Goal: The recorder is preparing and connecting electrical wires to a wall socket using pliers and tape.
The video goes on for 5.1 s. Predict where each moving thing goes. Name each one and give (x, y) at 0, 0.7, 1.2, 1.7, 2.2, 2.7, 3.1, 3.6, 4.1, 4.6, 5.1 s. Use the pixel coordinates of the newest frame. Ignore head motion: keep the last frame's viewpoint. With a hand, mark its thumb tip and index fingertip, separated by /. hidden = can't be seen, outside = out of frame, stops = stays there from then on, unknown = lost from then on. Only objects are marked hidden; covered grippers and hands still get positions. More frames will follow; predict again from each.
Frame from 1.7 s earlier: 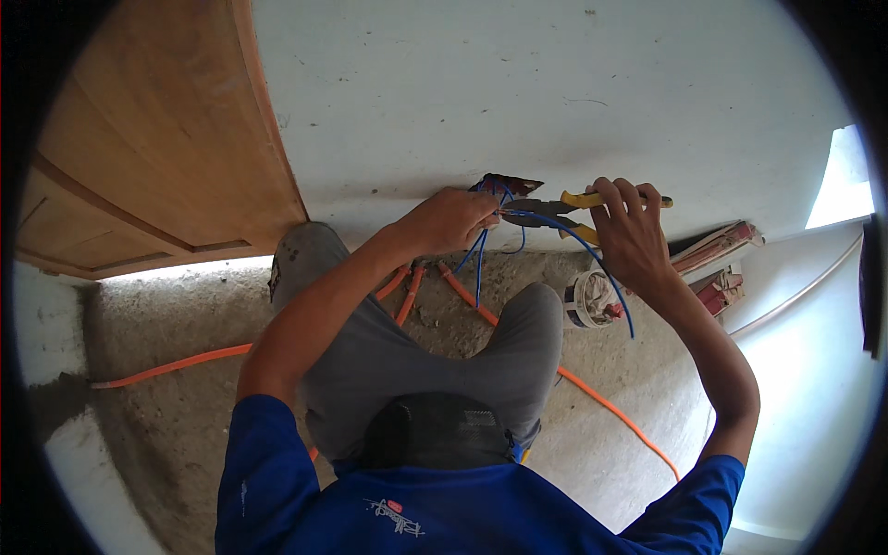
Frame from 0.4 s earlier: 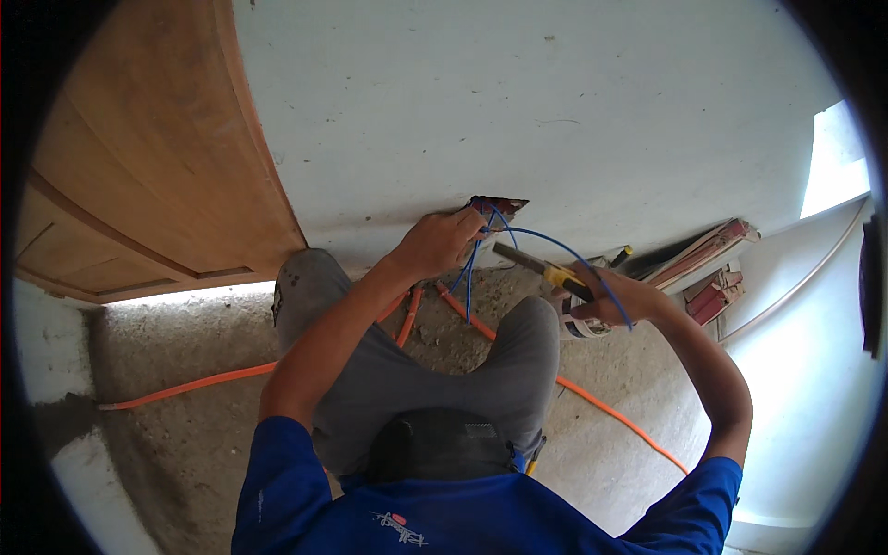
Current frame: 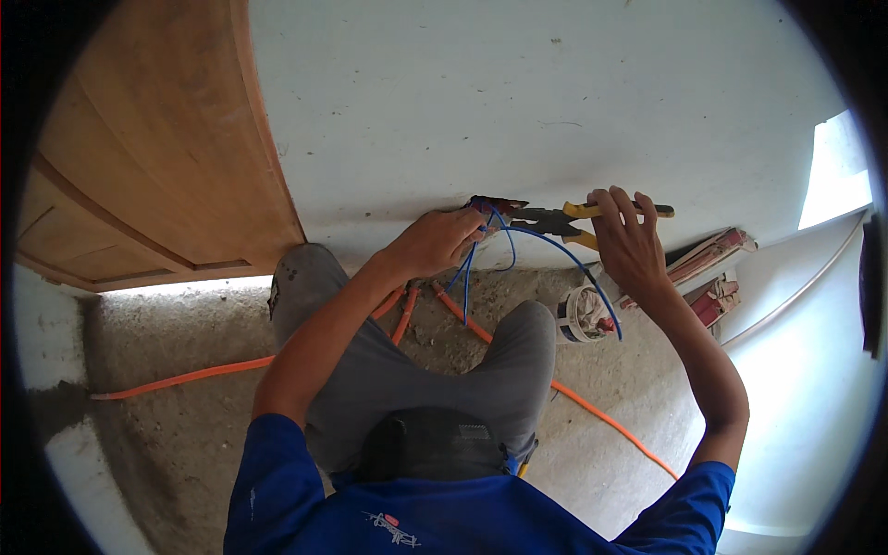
yellow-handled combination pliers: (569, 222) (550, 221) (545, 223) (537, 273) (505, 330) (567, 234) (562, 220) (556, 221) (547, 247) (515, 320) (597, 184)
right hand: (603, 228)/(599, 210) (588, 218)/(587, 207) (582, 220)/(584, 210) (562, 300)/(567, 289) (522, 365)/(495, 365) (603, 246)/(598, 223) (601, 227)/(596, 202) (595, 225)/(593, 208) (582, 270)/(590, 265) (541, 354)/(512, 364) (638, 188)/(632, 162)

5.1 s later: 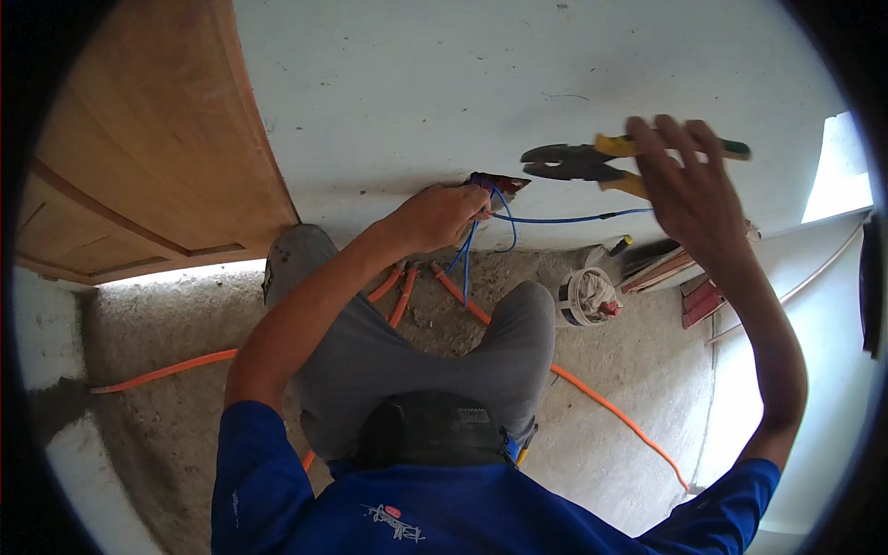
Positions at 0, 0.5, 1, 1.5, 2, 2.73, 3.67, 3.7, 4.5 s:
yellow-handled combination pliers: (599, 162) (573, 200) (562, 202) (555, 188) (552, 191) (549, 190) (548, 191) (549, 192) (552, 222)
right hand: (641, 168)/(636, 140) (614, 198)/(612, 182) (603, 198)/(596, 179) (597, 180)/(580, 157) (594, 178)/(574, 151) (594, 173)/(571, 146) (598, 176)/(571, 143) (598, 176)/(572, 143) (594, 249)/(603, 242)

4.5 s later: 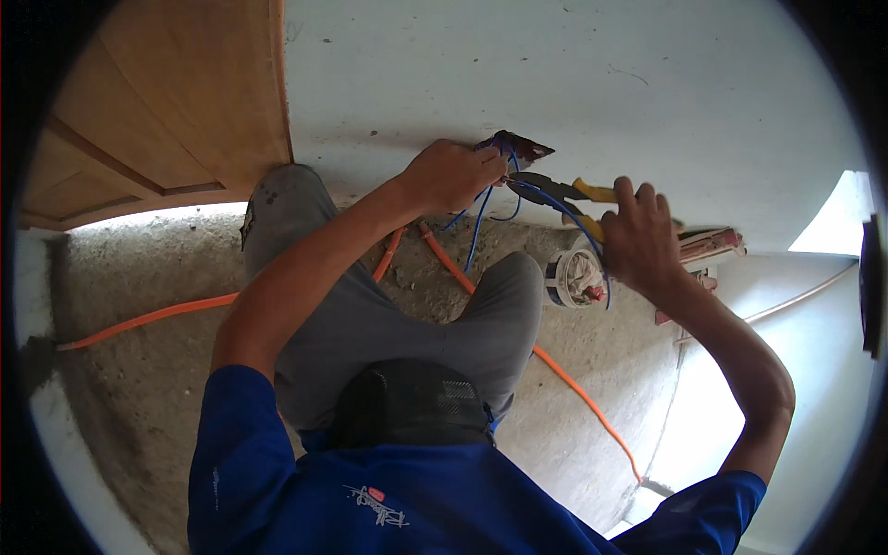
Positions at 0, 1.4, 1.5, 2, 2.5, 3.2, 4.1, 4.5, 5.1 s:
yellow-handled combination pliers: (572, 198) (578, 182) (575, 182) (568, 208) (561, 348) (485, 420) (506, 419) stops
bunch of blue electrical wires: (502, 180) (510, 175) (509, 176) (500, 176) (493, 183) (481, 187) (459, 169) stops
left hand: (490, 181)/(489, 173) (503, 181)/(494, 173) (502, 182)/(496, 170) (489, 183)/(485, 171) (457, 179)/(480, 205) (504, 208)/(500, 194) (504, 355)/(502, 310) (390, 209)/(390, 182) (460, 137)/(476, 138)
right hand: (611, 233)/(620, 228) (626, 191)/(629, 178) (623, 187)/(628, 174) (609, 248)/(610, 236) (529, 369)/(541, 373) (444, 436)/(458, 435) (464, 432)/(477, 434) (493, 401)/(499, 399) (474, 417)/(476, 413)

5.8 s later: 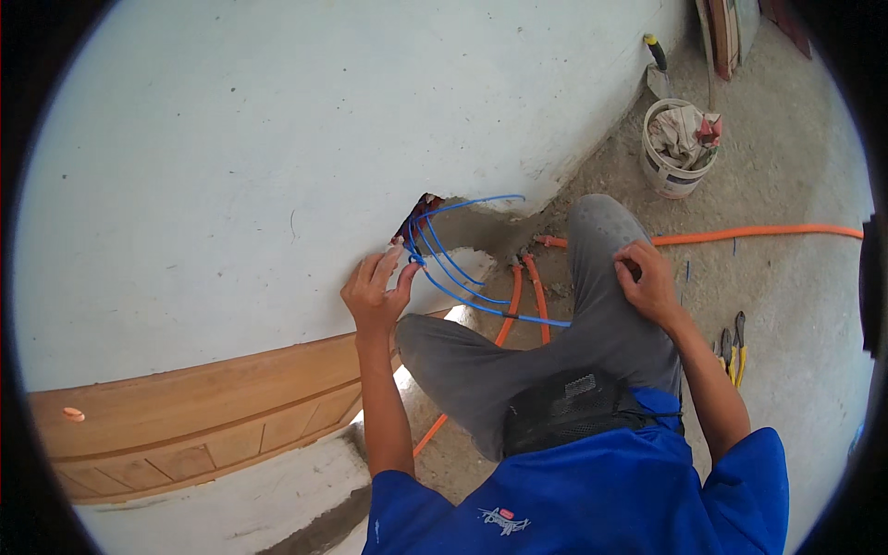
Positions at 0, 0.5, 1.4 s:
left hand: (407, 258)/(395, 246) (420, 267)/(380, 242) (407, 332)/(409, 312)
right hand: (624, 263)/(624, 257) (568, 278)/(568, 273) (540, 454)/(544, 445)

